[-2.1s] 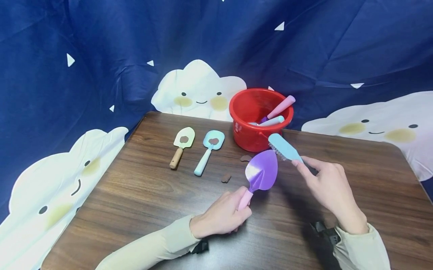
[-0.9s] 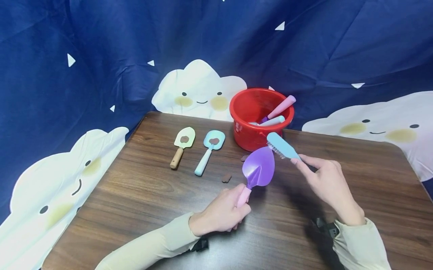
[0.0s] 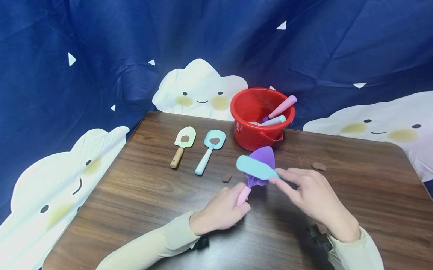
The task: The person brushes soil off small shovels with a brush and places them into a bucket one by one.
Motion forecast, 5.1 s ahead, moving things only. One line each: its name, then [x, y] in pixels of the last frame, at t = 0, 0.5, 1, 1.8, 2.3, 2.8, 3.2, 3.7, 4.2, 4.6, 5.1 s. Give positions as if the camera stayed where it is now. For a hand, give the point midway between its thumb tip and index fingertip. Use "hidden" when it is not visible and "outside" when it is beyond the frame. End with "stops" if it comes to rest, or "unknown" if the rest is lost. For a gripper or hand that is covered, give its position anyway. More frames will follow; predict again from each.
purple shovel with pink handle: [254, 181] [256, 179] [253, 159] [255, 176] [255, 177] [257, 177] [255, 163] [253, 174] [254, 175] [256, 163] [255, 178]
light blue brush: [260, 170] [283, 149] [261, 173] [267, 158] [265, 163] [285, 147] [259, 175] [278, 153] [277, 148] [259, 173] [280, 153]
right hand: [278, 177] [297, 158] [279, 179] [284, 167] [282, 171] [297, 158] [276, 182] [292, 164] [291, 161] [275, 182] [293, 163]

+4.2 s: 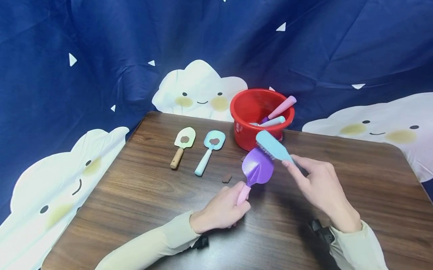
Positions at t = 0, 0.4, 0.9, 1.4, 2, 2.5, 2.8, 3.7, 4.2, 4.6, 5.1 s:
purple shovel with pink handle: [254, 175] [256, 163] [255, 178] [250, 176] [255, 183] [255, 180] [253, 161] [252, 103] [252, 108] [247, 118] [260, 122]
light blue brush: [277, 149] [258, 173] [279, 153] [267, 167] [280, 161] [287, 163] stops
left hand: [250, 202] [250, 202] [249, 206] [251, 202] [247, 209] [244, 203] [243, 185] [247, 121] [248, 122] [250, 118] [231, 120]
right hand: [290, 161] [275, 182] [293, 163] [285, 175] [296, 171] [300, 170] stops

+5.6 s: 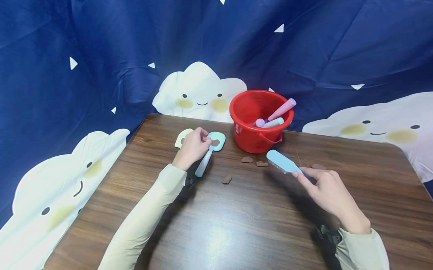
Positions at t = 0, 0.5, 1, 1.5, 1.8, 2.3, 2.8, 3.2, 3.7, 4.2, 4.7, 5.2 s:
light blue shovel: [210, 152] [210, 152] [208, 150] [210, 153] [217, 158] [232, 173] [238, 177] [239, 179] [240, 179] stops
light blue brush: [286, 164] [286, 166] [287, 167] [283, 168] [275, 167] [260, 167] [253, 171] [254, 172] [256, 168] [262, 164] [256, 173] [261, 165]
brown piece of soil: [215, 143] [215, 143] [213, 142] [216, 144] [221, 148] [237, 162] hidden hidden hidden [247, 170] stops
left hand: [214, 138] [211, 161] [214, 158] [216, 160] [221, 170] [238, 189] [244, 193] [244, 195] [244, 198] [245, 198] stops
right hand: [300, 171] [299, 174] [301, 175] [297, 176] [289, 175] [273, 175] [266, 177] [268, 177] [272, 175] [276, 172] [271, 180] [278, 173]

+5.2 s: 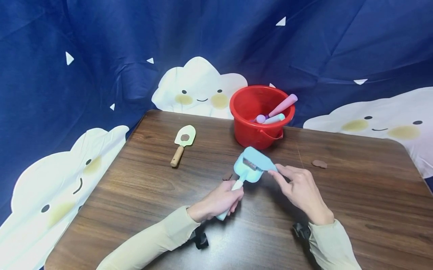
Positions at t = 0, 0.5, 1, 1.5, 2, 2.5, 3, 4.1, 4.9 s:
light blue brush: [262, 161] [267, 160] [268, 165] [263, 176] [268, 170] [283, 160] [259, 180] [267, 176] [261, 178]
brown piece of soil: [249, 164] [255, 176] [256, 171] [258, 164] [264, 168] [269, 173] [274, 153] stops
right hand: [279, 169] [283, 170] [284, 173] [280, 180] [284, 178] [297, 168] [278, 184] [284, 183] [278, 185]

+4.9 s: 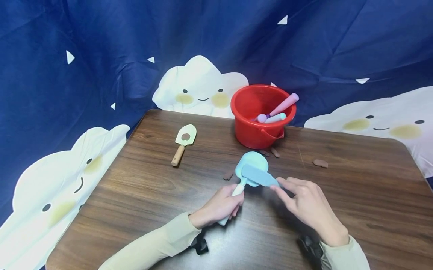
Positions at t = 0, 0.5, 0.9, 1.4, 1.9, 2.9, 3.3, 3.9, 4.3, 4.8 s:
light blue brush: [262, 177] [281, 162] [267, 180] [280, 164] [274, 175] [270, 176] [279, 164] [268, 179] [283, 163] [261, 178]
right hand: [279, 185] [296, 172] [285, 186] [297, 174] [290, 181] [286, 182] [295, 172] [287, 185] [298, 172] [279, 186]

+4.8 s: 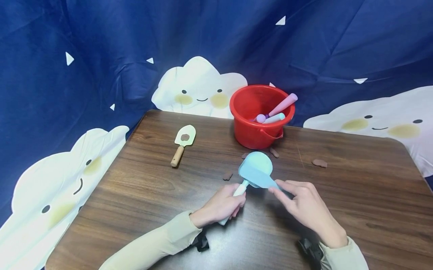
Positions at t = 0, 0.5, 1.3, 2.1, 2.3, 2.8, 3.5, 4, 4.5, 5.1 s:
light blue brush: [260, 178] [279, 162] [294, 158] [286, 160] [272, 172] [266, 175] [262, 177] [280, 162] [254, 178] [278, 160]
right hand: [278, 186] [295, 172] [308, 170] [301, 172] [288, 181] [285, 183] [279, 186] [294, 173] [270, 185] [292, 169]

